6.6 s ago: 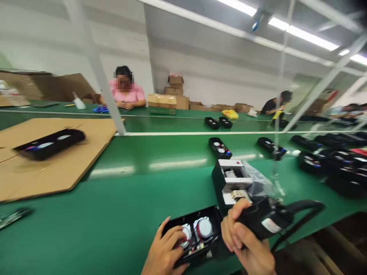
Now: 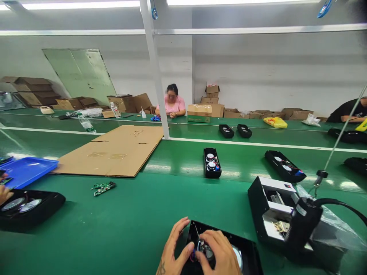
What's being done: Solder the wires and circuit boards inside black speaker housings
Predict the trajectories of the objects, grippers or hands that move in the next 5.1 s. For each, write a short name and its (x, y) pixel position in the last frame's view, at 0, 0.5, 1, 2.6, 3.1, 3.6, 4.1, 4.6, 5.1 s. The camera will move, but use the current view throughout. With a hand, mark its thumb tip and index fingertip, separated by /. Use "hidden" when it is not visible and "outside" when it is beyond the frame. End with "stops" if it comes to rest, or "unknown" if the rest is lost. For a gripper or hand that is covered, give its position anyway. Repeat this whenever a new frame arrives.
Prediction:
black speaker housing: (219, 252) (219, 254) (222, 256) (218, 254) (221, 263) stops
small green circuit board: hidden (218, 244) (219, 249) (230, 252) (231, 270) outside outside outside hidden
left hand: (188, 243)/(187, 223) (204, 240)/(207, 229) (209, 242)/(213, 234) (207, 255)/(210, 249) outside (203, 267)/(204, 266) outside/(208, 264) outside outside
right hand: (200, 249)/(197, 241) (226, 252)/(222, 242) (224, 252)/(219, 248) (231, 251)/(231, 247) unknown

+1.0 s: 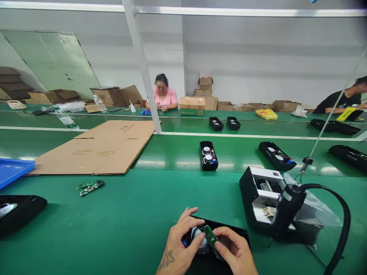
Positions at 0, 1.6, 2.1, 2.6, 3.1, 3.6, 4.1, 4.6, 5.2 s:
black speaker housing: (213, 244) (210, 243) (213, 250) (212, 247) (213, 248) (214, 250) (213, 247) (210, 233) (210, 234)
small green circuit board: (210, 238) (221, 240) (222, 257) outside (204, 265) (200, 267) hidden hidden hidden
left hand: (201, 232)/(205, 224) (199, 244)/(202, 239) outside/(193, 265) (195, 256)/(196, 254) outside/(200, 253) outside/(198, 266) (198, 273)/(202, 263) (201, 247)/(195, 235) (201, 244)/(193, 231)
right hand: (215, 240)/(211, 236) (222, 239)/(221, 235) unknown

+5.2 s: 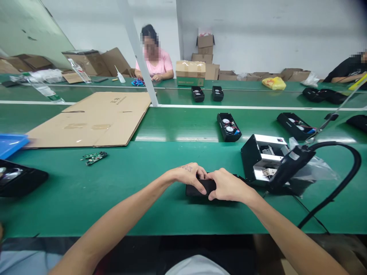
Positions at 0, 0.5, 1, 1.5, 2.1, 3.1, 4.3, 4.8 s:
black electric screwdriver: (290, 167) (290, 167) (290, 167) (290, 167) (290, 167) outside (354, 224) (318, 208)
black speaker housing: (213, 190) (212, 186) (212, 184) (213, 185) (216, 189) (219, 196) stops
left hand: (206, 197)/(199, 188) (206, 194)/(198, 185) (206, 193)/(198, 184) (210, 195)/(197, 181) (210, 205)/(202, 195) (215, 215)/(204, 211) (215, 214)/(207, 211) (215, 213)/(208, 211)
right hand: (210, 200)/(208, 189) (207, 195)/(211, 188) (208, 194)/(212, 186) (206, 193)/(213, 184) (213, 196)/(208, 185) (323, 160)/(336, 165) (321, 217)/(310, 211) (285, 201)/(283, 200)

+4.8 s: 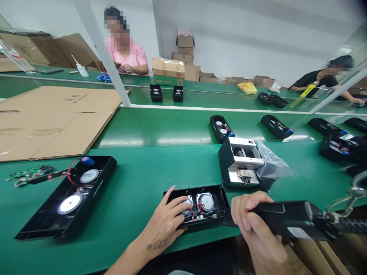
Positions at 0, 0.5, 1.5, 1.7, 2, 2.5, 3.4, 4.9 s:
black electric screwdriver: (278, 219) (293, 209) (316, 194) (278, 192) (315, 181) (268, 170) (285, 219) hidden

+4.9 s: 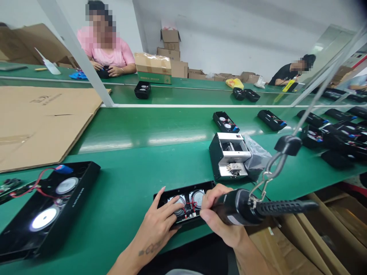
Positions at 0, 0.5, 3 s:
black electric screwdriver: hidden (279, 159) (204, 219)
left hand: (182, 220)/(177, 224) (186, 220)/(182, 219) (188, 215)/(193, 210)

